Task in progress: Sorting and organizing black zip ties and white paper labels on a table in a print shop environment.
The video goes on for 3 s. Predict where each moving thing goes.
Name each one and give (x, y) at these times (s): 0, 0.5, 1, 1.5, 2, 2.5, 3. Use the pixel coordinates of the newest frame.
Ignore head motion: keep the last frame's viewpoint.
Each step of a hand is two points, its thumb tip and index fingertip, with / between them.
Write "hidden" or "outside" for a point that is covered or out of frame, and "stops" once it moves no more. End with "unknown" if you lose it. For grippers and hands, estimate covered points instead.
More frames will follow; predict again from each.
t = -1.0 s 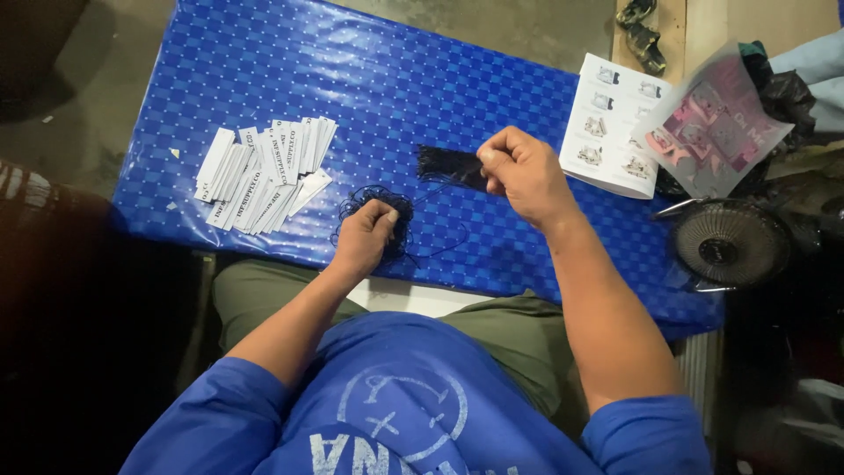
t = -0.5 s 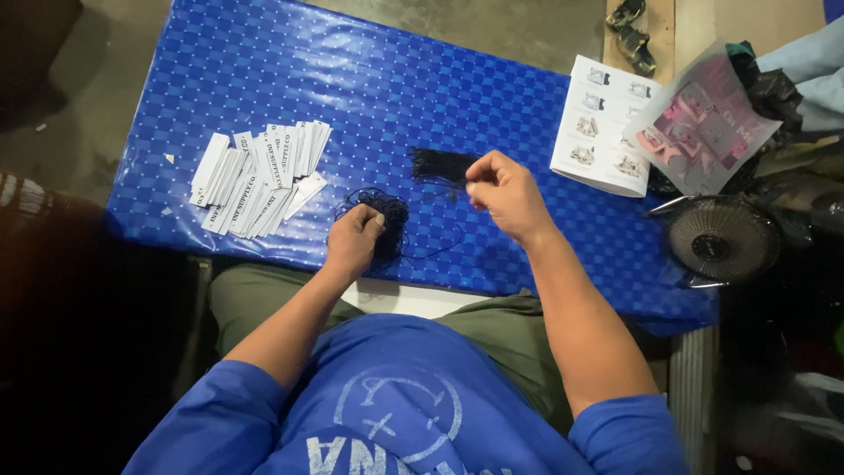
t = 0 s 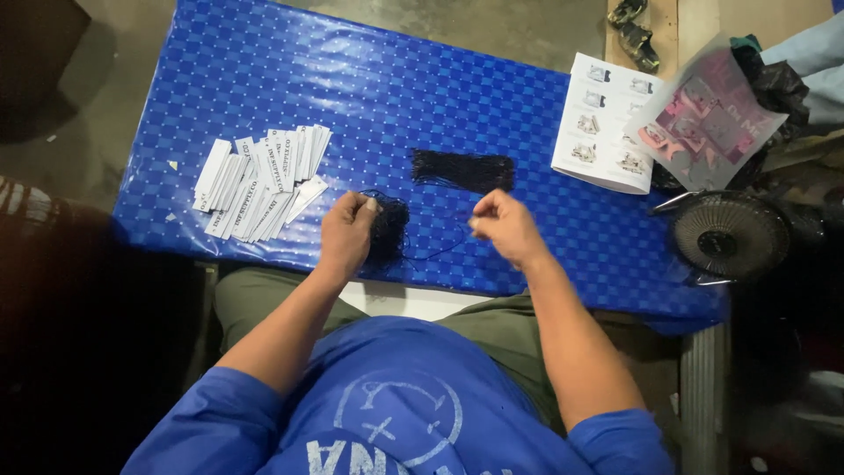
single black zip tie: (442, 245) (414, 237) (449, 230) (459, 213) (467, 208) (464, 197) hidden
left hand: (370, 205)/(376, 208) (405, 195)/(397, 198) (401, 225)/(395, 225) (399, 206)/(400, 185) (439, 246)/(433, 212) (446, 238)/(434, 199) (393, 255)/(392, 223)
right hand: (475, 224)/(476, 211) (431, 229)/(423, 223) (490, 236)/(483, 231) (511, 237)/(519, 224) (483, 237)/(498, 219) (486, 233)/(502, 212) (434, 257)/(436, 237)

